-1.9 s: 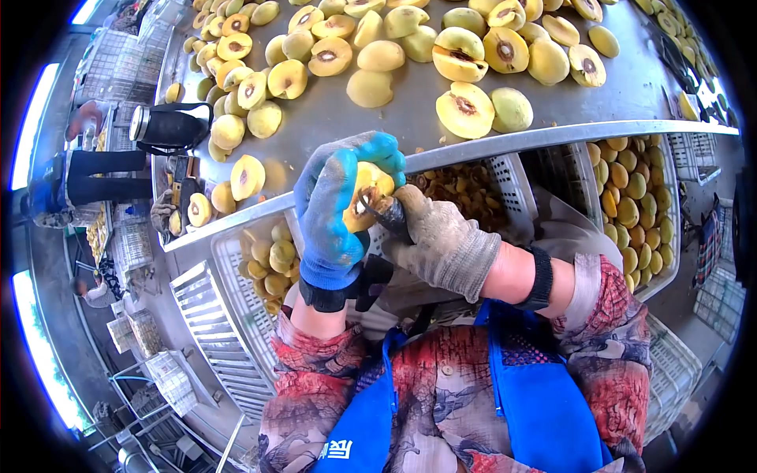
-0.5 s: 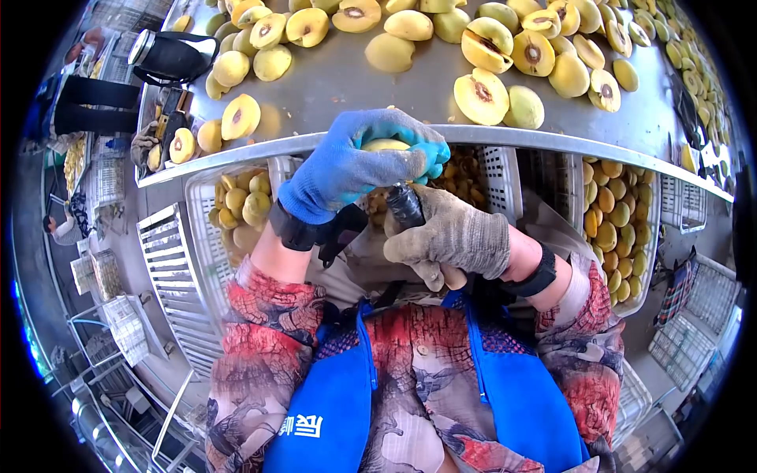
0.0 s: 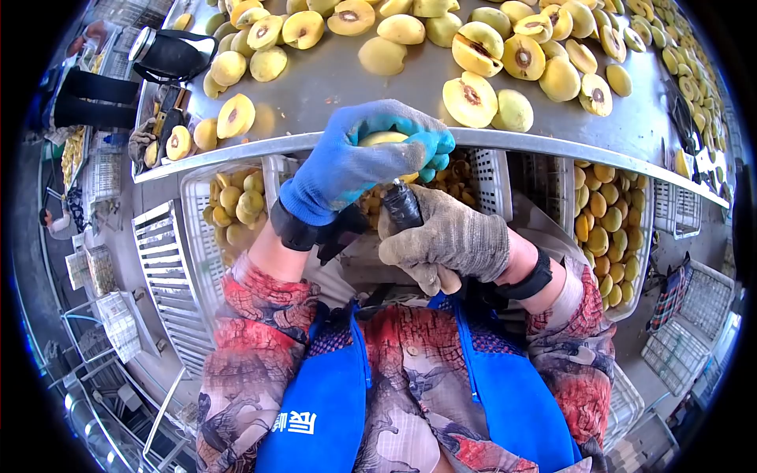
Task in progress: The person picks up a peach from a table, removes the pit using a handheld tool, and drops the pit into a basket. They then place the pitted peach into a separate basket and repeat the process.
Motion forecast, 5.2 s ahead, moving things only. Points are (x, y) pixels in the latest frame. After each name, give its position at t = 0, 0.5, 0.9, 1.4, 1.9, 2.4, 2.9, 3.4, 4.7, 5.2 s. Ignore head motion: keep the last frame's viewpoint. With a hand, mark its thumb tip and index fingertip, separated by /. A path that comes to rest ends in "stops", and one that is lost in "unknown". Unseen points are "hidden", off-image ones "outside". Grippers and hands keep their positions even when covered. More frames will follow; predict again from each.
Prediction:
black-handled pitting knife: (402, 207) (401, 178) (390, 193) (380, 206) (412, 196) (446, 116) (389, 140) (379, 151) (385, 189) (387, 203)
yellow peach half: (386, 147) (401, 124) (349, 105) hidden hidden hidden hidden hidden hidden hidden
yellow peach half: (382, 56) (382, 56) (382, 56) (382, 56) (395, 49) (357, 48) (356, 117) (361, 127) (380, 150) (379, 161)
left hand: (429, 147)/(435, 134) (380, 54)/(428, 76) (305, 28)/(367, 46) (235, 151)/(231, 123) (408, 68)/(394, 9) (355, 20)/(358, 11) (313, 65)/(374, 64) (315, 90)/(363, 68) (389, 124)/(402, 117) (413, 154)/(418, 158)
right hand: (385, 254)/(393, 247) (377, 220)/(389, 197) (386, 178)/(391, 157) (382, 228)/(388, 200) (372, 208)/(386, 190) (412, 133)/(439, 103) (382, 153)/(400, 127) (377, 157)/(388, 142) (369, 215)/(386, 177) (373, 236)/(379, 214)

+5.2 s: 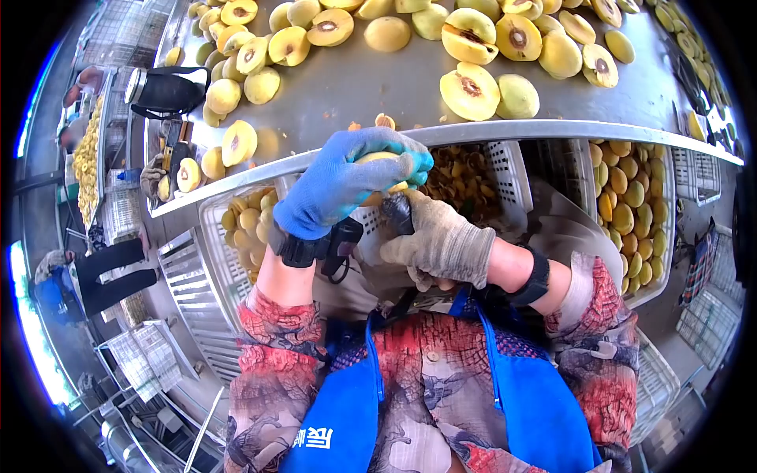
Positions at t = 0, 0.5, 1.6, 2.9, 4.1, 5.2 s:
black-handled pitting knife: (396, 213) (391, 224) (385, 204) (404, 218) (385, 161) (389, 210)
yellow peach half: (381, 171) (370, 176) (360, 155) hidden hidden hidden
yellow peach half: (252, 56) (252, 56) (252, 56) (258, 59) (360, 140) (385, 177)
left hand: (412, 161)/(420, 162) (406, 180)/(418, 168) (335, 101)/(389, 93) (275, 68)/(263, 48) (313, 99)/(362, 83) (393, 145)/(409, 155)
right hand: (385, 249)/(390, 224) (377, 267)/(383, 248) (364, 257)/(368, 232) (418, 227)/(414, 209) (378, 176)/(393, 155) (379, 248)/(378, 210)

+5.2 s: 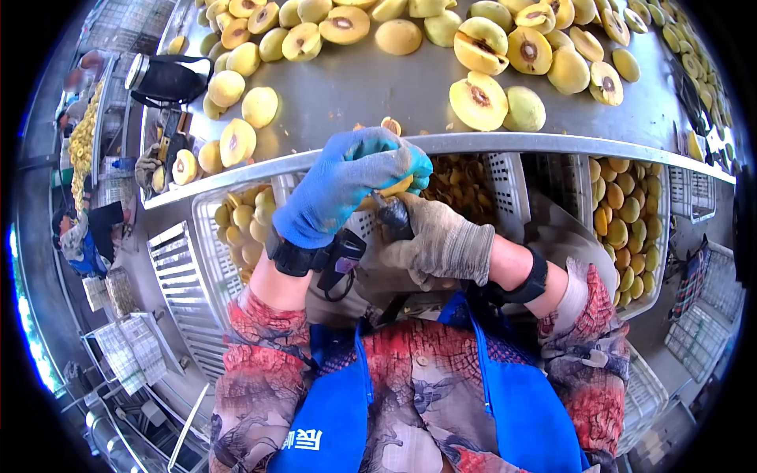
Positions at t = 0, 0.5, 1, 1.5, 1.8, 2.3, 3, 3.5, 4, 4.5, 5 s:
black-handled pitting knife: (393, 216) (393, 214) (404, 225) (411, 232) (403, 223) (406, 156) (410, 167) (399, 178) (397, 184) (395, 190) (400, 185)
yellow peach half: (394, 183) (379, 168) (247, 154) hidden hidden hidden hidden hidden hidden hidden hidden
pale yellow peach half: (259, 106) (259, 106) (259, 106) (259, 106) (263, 99) (326, 106) (403, 149) (406, 157) (408, 158) (414, 160) (404, 147)
left hand: (405, 151)/(418, 162) (364, 119)/(405, 115) (219, 110)/(257, 90) (242, 123)/(220, 104) (279, 113)/(264, 85) (272, 88)/(348, 61) (362, 120)/(395, 91) (358, 135)/(384, 100) (365, 140)/(382, 102) (376, 145)/(392, 108) (397, 124)/(407, 101)
right hand: (381, 254)/(381, 215) (379, 253)/(386, 240) (451, 220)/(448, 215) (427, 230)/(423, 222) (414, 230)/(421, 216) (380, 189)/(404, 135) (400, 185)/(417, 149) (391, 204)/(400, 160) (382, 211)/(393, 162) (379, 217)/(395, 170) (380, 211)/(392, 174)

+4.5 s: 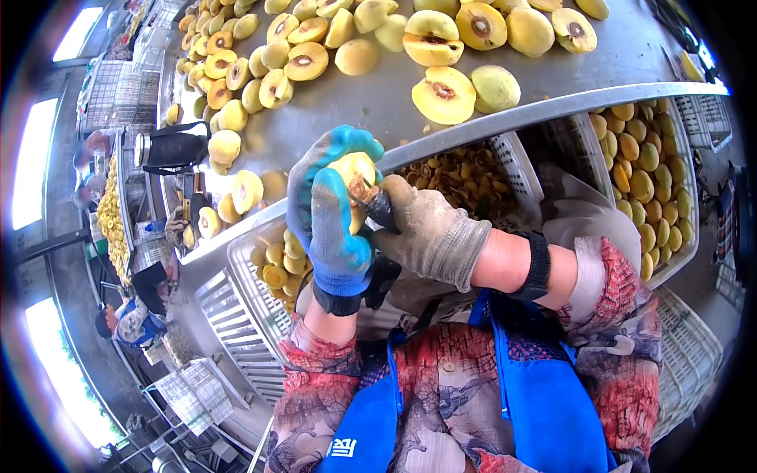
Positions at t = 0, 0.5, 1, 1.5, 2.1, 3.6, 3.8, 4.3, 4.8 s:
black-handled pitting knife: (378, 207) (386, 201) (391, 226) (394, 242) (392, 249) hidden (436, 233) (415, 233) (401, 140)
pale yellow peach half: (354, 187) (352, 175) (354, 194) (353, 204) (355, 207) hidden hidden hidden hidden
yellow peach half: (276, 89) (276, 89) (276, 89) (276, 89) (276, 89) (276, 89) (276, 89) (284, 96) (299, 131)
left hand: (320, 183)/(337, 140) (342, 155)/(355, 126) (371, 174)/(393, 162) (379, 195)/(397, 182) (376, 203)/(398, 180) (232, 244)/(223, 226) (228, 188)/(209, 167) (283, 100)/(263, 77) (284, 131)/(283, 99)
right hand: (368, 236)/(375, 188) (371, 230)/(377, 192) (380, 268)/(388, 228) (386, 284)/(386, 258) (384, 296)/(393, 282) (462, 221)/(465, 218) (446, 223)/(445, 217) (427, 241)/(424, 217) (371, 180)/(385, 136)

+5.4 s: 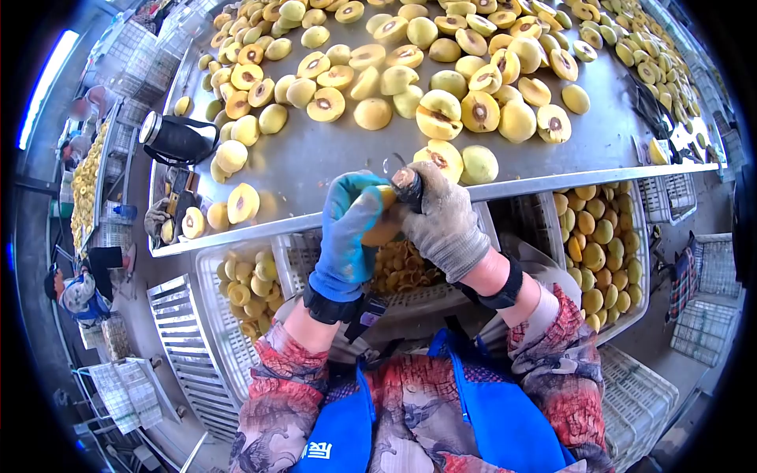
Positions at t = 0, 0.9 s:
black-handled pitting knife: (409, 189) (375, 221)
yellow peach half: (381, 215) (352, 210)
left hand: (371, 192)/(372, 177) (316, 193)/(335, 166)
right hand: (399, 203)/(402, 178) (369, 236)/(380, 207)

